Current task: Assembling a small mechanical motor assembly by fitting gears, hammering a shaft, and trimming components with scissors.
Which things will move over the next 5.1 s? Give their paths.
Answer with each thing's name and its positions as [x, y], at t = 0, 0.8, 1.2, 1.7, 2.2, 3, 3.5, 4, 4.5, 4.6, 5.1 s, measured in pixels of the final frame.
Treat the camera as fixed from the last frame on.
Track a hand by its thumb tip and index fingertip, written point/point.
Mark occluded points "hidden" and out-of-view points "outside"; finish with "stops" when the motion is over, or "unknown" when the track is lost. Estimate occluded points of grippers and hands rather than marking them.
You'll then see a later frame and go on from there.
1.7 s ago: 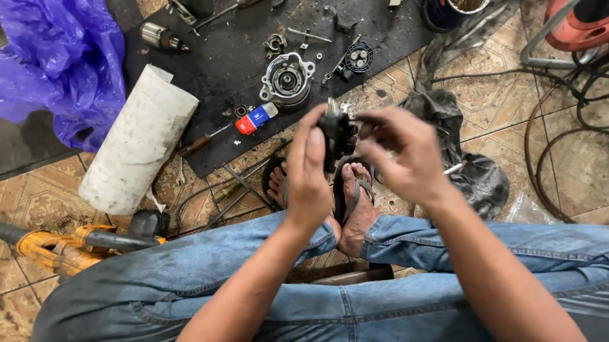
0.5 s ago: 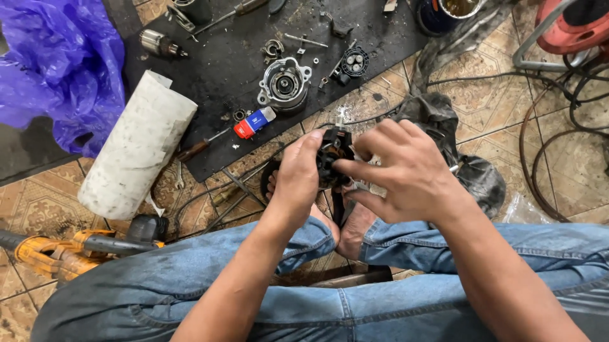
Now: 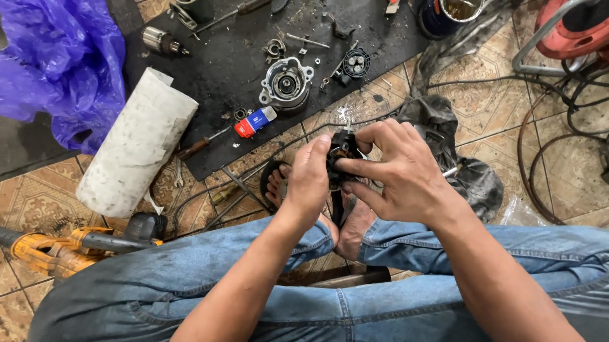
black brush holder housing with terminal bolt: [343, 158] [259, 24] outside [204, 31] [206, 50] [200, 33] [215, 42] [239, 52] [308, 52] [318, 48] [336, 25]
black planetary gear ring: [356, 64] [356, 64] [356, 64] [356, 64] [356, 64] [356, 64] [353, 64] [350, 63] [347, 69] [353, 64] [366, 40]
round metal clutch gear: [275, 48] [275, 48] [275, 48] [275, 48] [258, 48] [342, 36] [321, 45] [329, 40] stops
left hand: [324, 137]/[347, 146] outside [285, 49]/outside [228, 49]/[200, 9] [232, 67]/[209, 36] [223, 43]/[214, 27] [238, 54]/[227, 37] [259, 69]/[243, 45] [315, 55]/[325, 51] [325, 58]/[337, 49] [339, 31]/[360, 26]
right hand: [352, 186]/[338, 166] [321, 60]/outside [296, 20]/outside outside [269, 52]/[247, 43] [348, 47]/[346, 26] [329, 56]/[324, 31] [359, 79]/[350, 41] [351, 101]/[343, 28] [349, 97]/[352, 25] [356, 75]/[376, 4]

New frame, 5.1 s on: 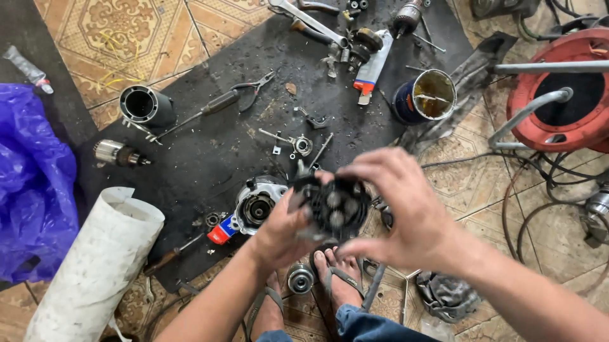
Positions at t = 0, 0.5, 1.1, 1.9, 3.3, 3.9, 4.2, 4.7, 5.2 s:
black brush holder housing with terminal bolt: [304, 195] [278, 153] [265, 158] [262, 156] [286, 169] [282, 164] [280, 164] [283, 168] [287, 169]
black planetary gear ring: [340, 207] [313, 162] [299, 164] [295, 162] [324, 176] [312, 160] [316, 162] [322, 170] [327, 174]
left hand: [309, 215]/[330, 183] [283, 173]/[306, 139] [271, 173]/[298, 145] [267, 170]/[292, 144] [307, 192]/[311, 159] [304, 176]/[302, 151] [300, 177]/[302, 150] [301, 186]/[305, 153] [307, 191]/[310, 157]
right hand: [334, 252]/[345, 170] [494, 89]/[454, 75] [447, 76]/[433, 75] [439, 82]/[434, 83] [375, 199]/[334, 165] [341, 186]/[322, 154] [363, 181]/[322, 159] [384, 179]/[336, 168] [382, 197]/[335, 185]

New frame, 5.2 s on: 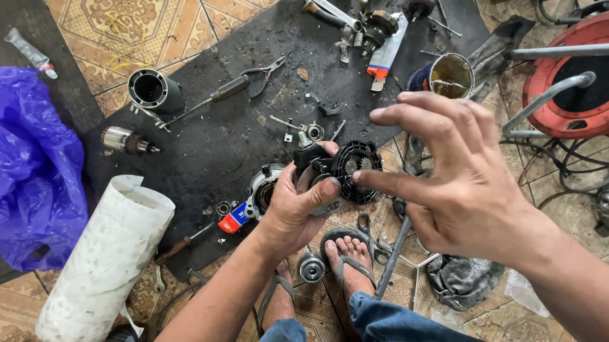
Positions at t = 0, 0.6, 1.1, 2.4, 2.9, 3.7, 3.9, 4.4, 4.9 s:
black brush holder housing with terminal bolt: [311, 164] [313, 168] [312, 167] [312, 166] [307, 166] [296, 164] [302, 161] [300, 167] [295, 167]
black planetary gear ring: [358, 172] [362, 181] [360, 178] [356, 176] [352, 169] [341, 162] [347, 163] [348, 176] [341, 176]
dirty grey rag: [462, 277] [462, 277] [462, 277] [462, 277] [462, 277] [462, 277] [455, 254] [453, 249] [451, 251]
left hand: [333, 188]/[334, 152] [337, 197]/[338, 159] [331, 194]/[338, 153] [329, 192]/[335, 155] [330, 188]/[333, 150] [317, 181]/[322, 146] [321, 181]/[324, 148] [320, 196]/[326, 155] [313, 196]/[320, 151]
right hand: [413, 197]/[363, 183] [451, 208]/[387, 190] [427, 213]/[363, 168] [415, 197]/[372, 173] [416, 212]/[369, 180] [447, 192]/[439, 165] [420, 200]/[420, 194] [430, 208]/[441, 212] [438, 203]/[447, 209]

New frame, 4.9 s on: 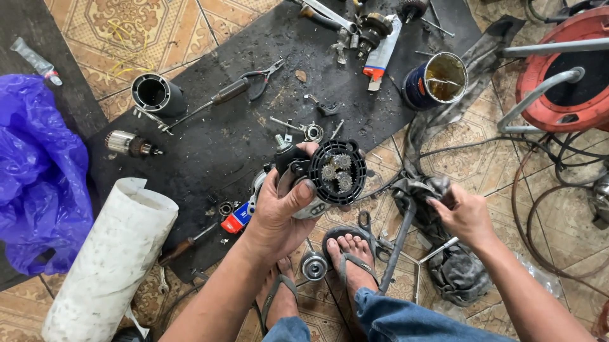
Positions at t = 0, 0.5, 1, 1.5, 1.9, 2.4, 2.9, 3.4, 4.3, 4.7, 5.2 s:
black brush holder housing with terminal bolt: [292, 165] [296, 172] [318, 180] [294, 172] [308, 167] [323, 177] [321, 179] [302, 159] [235, 154] [227, 160] [234, 162]
black planetary gear ring: [337, 172] [341, 177] [361, 192] [368, 171] [347, 180] [345, 176] [341, 179] [325, 161] [258, 160] [251, 164] [259, 167]
dirty grey rag: [449, 245] [449, 246] [449, 265] [449, 265] [449, 265] [449, 265] [449, 265] [449, 265] [449, 265] [442, 252] [450, 256]
left hand: [310, 192]/[316, 149] [316, 198]/[321, 156] [338, 208]/[340, 171] [275, 157]/[306, 141] [327, 181]/[317, 140] [347, 195]/[326, 145] [346, 203]/[323, 148] [337, 188]/[309, 129] [273, 186]/[247, 134] [265, 193]/[240, 144] [269, 197]/[249, 145]
right hand: [436, 200]/[446, 205] [423, 207]/[443, 186] [371, 240]/[375, 135] [373, 211]/[384, 119] [353, 221]/[356, 130] [342, 218]/[347, 141] [339, 213]/[335, 141] [318, 198]/[319, 115] [359, 135]/[369, 151] [406, 197]/[415, 172] [429, 204]/[429, 205]

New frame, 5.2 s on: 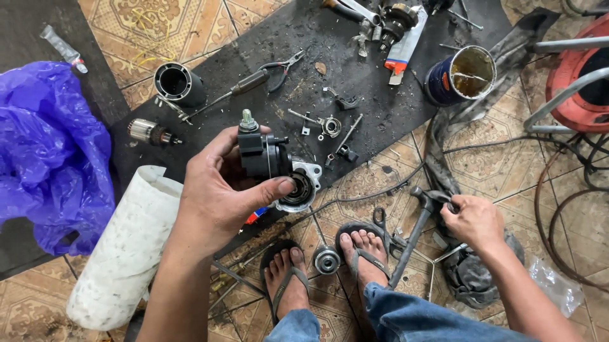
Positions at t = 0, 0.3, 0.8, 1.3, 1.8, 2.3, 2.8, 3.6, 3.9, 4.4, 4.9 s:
black brush holder housing with terminal bolt: [254, 154] [254, 157] [242, 156] [250, 161] [287, 175] [298, 180] [298, 179] [309, 182] [303, 178] [295, 172] [302, 177]
black planetary gear ring: [279, 160] [279, 162] [265, 160] [273, 164] [309, 179] [318, 182] [317, 182] [325, 187] [320, 182] [315, 179] [321, 182]
round metal clutch gear: [332, 125] [332, 125] [332, 125] [332, 124] [330, 183] [338, 185] [349, 164] [363, 164] [355, 162] [339, 182] [337, 179]
left hand: [288, 191]/[270, 137] [290, 193]/[272, 139] [279, 187]/[254, 139] [284, 193]/[261, 140] [317, 214]/[301, 153] [325, 218]/[306, 159] [324, 215]/[305, 157] [330, 219]/[313, 158] [328, 214]/[307, 157] [324, 209]/[304, 154] [329, 214]/[311, 155]
right hand: [449, 205]/[448, 207] [437, 191]/[439, 201] [352, 143]/[344, 121] [342, 141]/[337, 116] [349, 206]/[326, 143] [355, 206]/[327, 162] [376, 194]/[336, 142] [340, 184]/[337, 172] [354, 196]/[333, 154] [351, 211]/[334, 152] [347, 209]/[339, 149]

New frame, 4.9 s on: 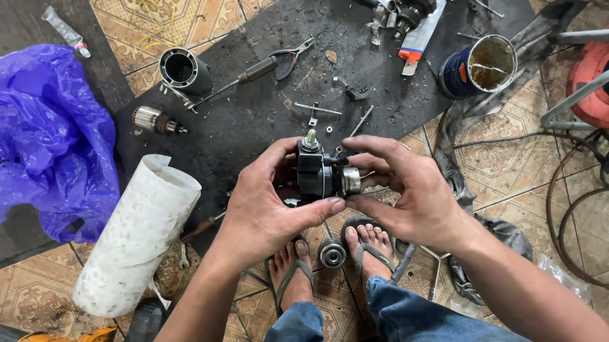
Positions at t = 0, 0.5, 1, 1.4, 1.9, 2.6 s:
black brush holder housing with terminal bolt: [310, 172] [309, 156] [306, 160] [294, 167] [263, 189] [284, 190]
black planetary gear ring: [330, 178] [331, 162] [328, 167] [314, 172] [285, 192] hidden
round metal clutch gear: [350, 180] [350, 164] [347, 167] [331, 174] [305, 193] hidden
left hand: [337, 212]/[320, 149] [340, 194]/[323, 140] [338, 200]/[322, 145] [326, 204]/[306, 145] [297, 216]/[278, 167] [292, 207]/[269, 165]
right hand: [356, 206]/[350, 143] [353, 187]/[344, 136] [352, 187]/[341, 138] [342, 200]/[332, 157] [322, 211]/[311, 155] [358, 176]/[331, 130]

